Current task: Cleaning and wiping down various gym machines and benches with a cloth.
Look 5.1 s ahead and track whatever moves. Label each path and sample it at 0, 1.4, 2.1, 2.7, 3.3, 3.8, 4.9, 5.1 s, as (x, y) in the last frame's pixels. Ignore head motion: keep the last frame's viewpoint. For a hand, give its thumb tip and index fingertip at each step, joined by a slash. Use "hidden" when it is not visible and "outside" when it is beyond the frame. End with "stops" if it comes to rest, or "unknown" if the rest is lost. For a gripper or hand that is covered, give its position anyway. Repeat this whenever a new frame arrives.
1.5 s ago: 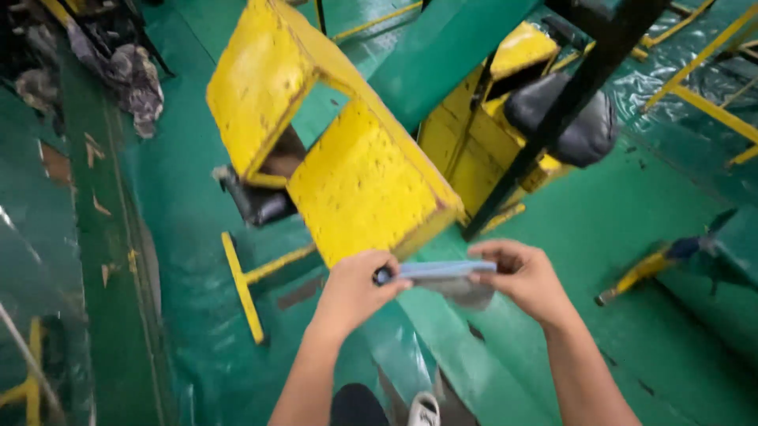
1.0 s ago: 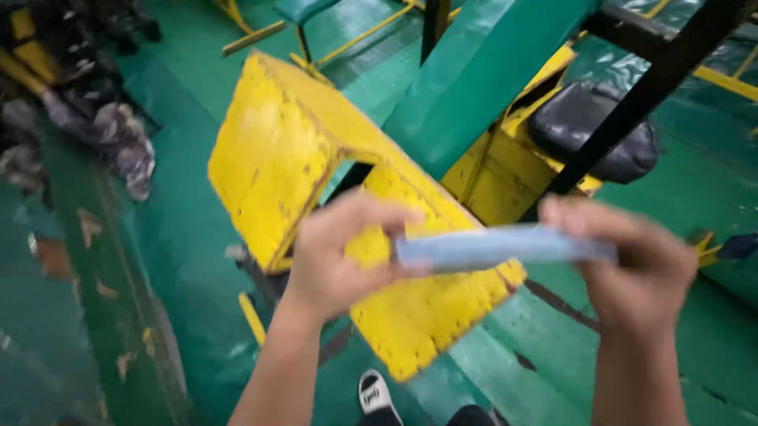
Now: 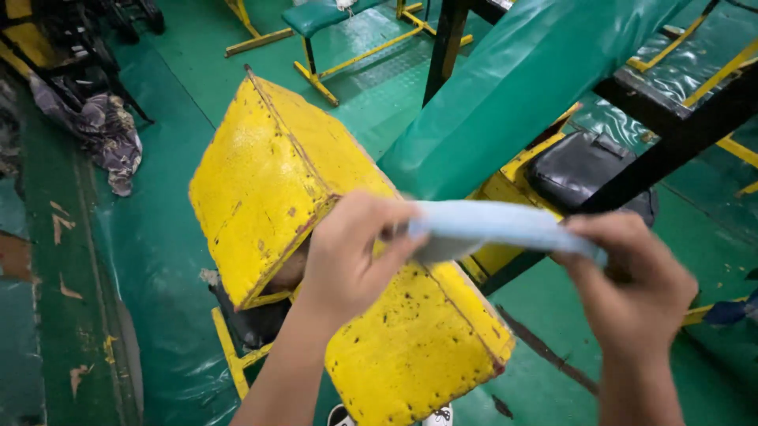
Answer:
blue-grey cleaning cloth: (491, 231) (430, 254) (416, 260) (440, 286) (434, 267) (423, 253) (454, 325) (476, 294)
left hand: (413, 222)/(407, 206) (402, 250)/(392, 250) (363, 256)/(369, 258) (400, 263)/(358, 244) (400, 300)/(380, 282) (394, 302)/(377, 269) (422, 301)/(407, 267) (448, 282)/(433, 263)
right hand: (564, 243)/(574, 233) (421, 215)/(420, 203) (401, 270)/(390, 238) (441, 323)/(435, 281) (466, 289)/(445, 267) (414, 274)/(397, 238) (456, 314)/(489, 290) (483, 283)/(508, 262)

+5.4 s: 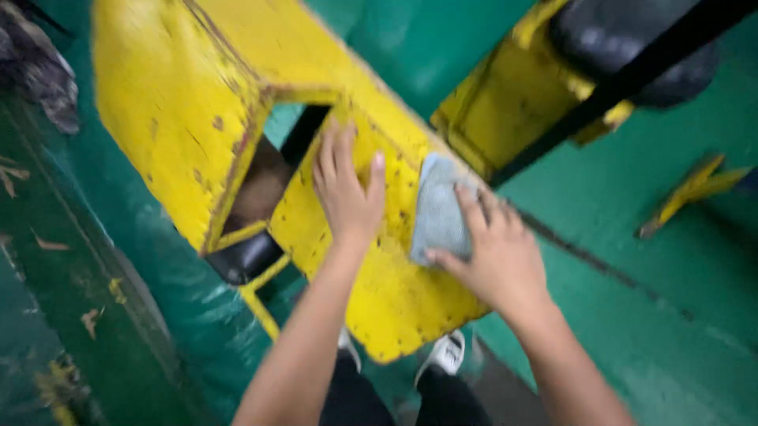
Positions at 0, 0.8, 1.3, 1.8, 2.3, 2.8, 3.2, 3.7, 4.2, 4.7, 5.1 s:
blue-grey cleaning cloth: (443, 213) (387, 136) (581, 373) outside outside outside outside outside hidden hidden hidden
left hand: (377, 152)/(346, 121) (361, 152)/(341, 116) (409, 215)/(404, 175) outside outside outside outside outside unknown
right hand: (431, 251)/(461, 178) (369, 143)/(388, 108) (636, 409)/(637, 361) outside outside outside outside outside unknown

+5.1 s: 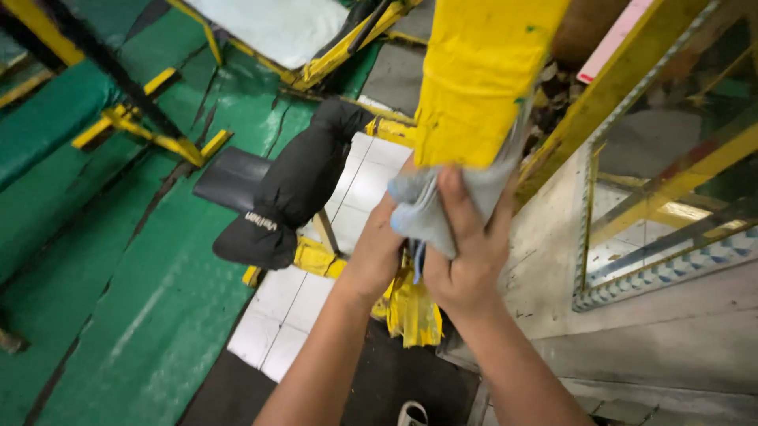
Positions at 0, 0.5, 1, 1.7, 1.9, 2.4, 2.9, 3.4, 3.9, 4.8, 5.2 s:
blue-grey cleaning cloth: (456, 204) (472, 262) (395, 336) (272, 178) (260, 216) (274, 174) (292, 144) (297, 156) (275, 173) (265, 174) (293, 153)
left hand: (422, 207)/(431, 168) (367, 248)/(384, 206) (376, 290)/(380, 262) (211, 236)/(208, 224) (217, 234)/(208, 215) (244, 188)/(231, 169) (240, 184)/(231, 168) (234, 183)/(221, 169) (219, 182)/(212, 172) (216, 189)/(208, 181) (221, 190)/(226, 186)
right hand: (436, 217)/(450, 174) (474, 280)/(515, 248) (410, 350)/(410, 318) (277, 207)/(283, 180) (255, 237)/(247, 207) (285, 194)/(288, 163) (284, 149)/(280, 122) (297, 159)/(301, 149) (269, 202)/(250, 180) (260, 198)/(244, 180) (284, 179)/(269, 154)

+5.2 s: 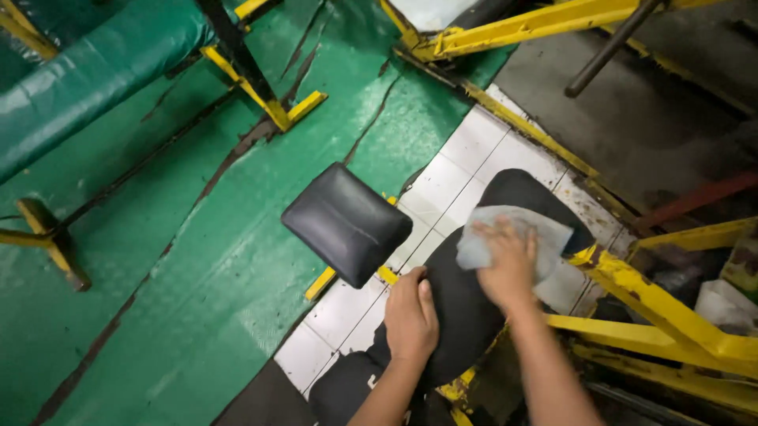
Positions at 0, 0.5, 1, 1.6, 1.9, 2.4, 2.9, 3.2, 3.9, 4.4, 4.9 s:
blue-grey cleaning cloth: (512, 239) (448, 272) outside (358, 360) (462, 305) (379, 376) outside outside outside outside outside
left hand: (424, 284)/(422, 270) (347, 280)/(341, 275) (235, 384)/(261, 370) (309, 368)/(306, 349) (306, 367)/(310, 358) (306, 364)/(311, 354) (351, 351)/(337, 332) outside/(453, 403) outside/(480, 394) outside outside
right hand: (483, 266)/(475, 226) (424, 312)/(416, 282) outside (337, 394)/(338, 360) (470, 314)/(480, 299) (356, 411)/(349, 375) outside/(446, 424) outside outside outside outside

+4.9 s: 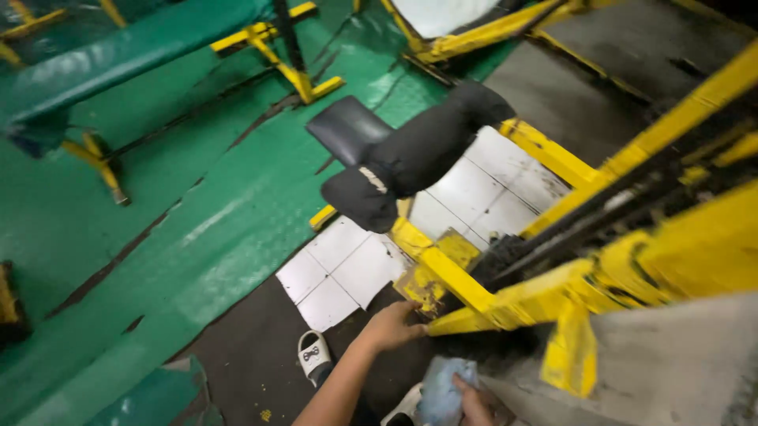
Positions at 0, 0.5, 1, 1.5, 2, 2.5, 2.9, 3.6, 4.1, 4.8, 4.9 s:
blue-grey cleaning cloth: (445, 391) (348, 260) (351, 206) (398, 143) (406, 152) (331, 181) (309, 198) (5, 234) outside outside outside
left hand: (424, 330)/(417, 304) (328, 253)/(337, 252) (318, 176)/(330, 176) (370, 137)/(353, 107) (376, 175)/(368, 154) (302, 207)/(306, 215) (207, 191)/(232, 195) outside outside outside outside
right hand: (458, 369)/(458, 373) (361, 250)/(358, 243) (380, 217)/(386, 200) (422, 148)/(445, 129) (371, 158)/(395, 134) (303, 187)/(312, 180) (276, 200)/(291, 198) (34, 197)/(37, 215) outside outside outside

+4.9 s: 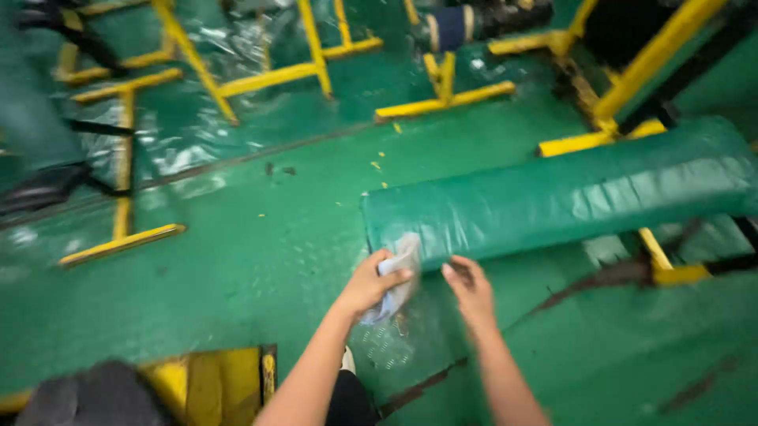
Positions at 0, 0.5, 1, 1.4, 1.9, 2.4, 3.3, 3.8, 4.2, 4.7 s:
blue-grey cleaning cloth: (394, 279) (393, 249) (398, 229) (399, 209) (403, 208) (417, 177) (368, 158) (364, 153) (353, 199) (581, 159)
left hand: (408, 273)/(398, 268) (403, 225)/(413, 234) (392, 202)/(392, 202) (382, 198)/(388, 191) (366, 198)/(364, 180) (331, 179)/(323, 157) (313, 148)/(315, 134) (287, 157)/(295, 150) (322, 182)/(326, 171) (442, 224)/(457, 165)
right hand: (444, 269)/(449, 256) (405, 245)/(408, 239) (406, 221)/(409, 219) (412, 199)/(426, 190) (374, 213)/(397, 186) (405, 176)/(414, 172) (354, 164)/(352, 142) (354, 160)/(349, 137) (336, 225)/(330, 213) (582, 166)/(599, 152)

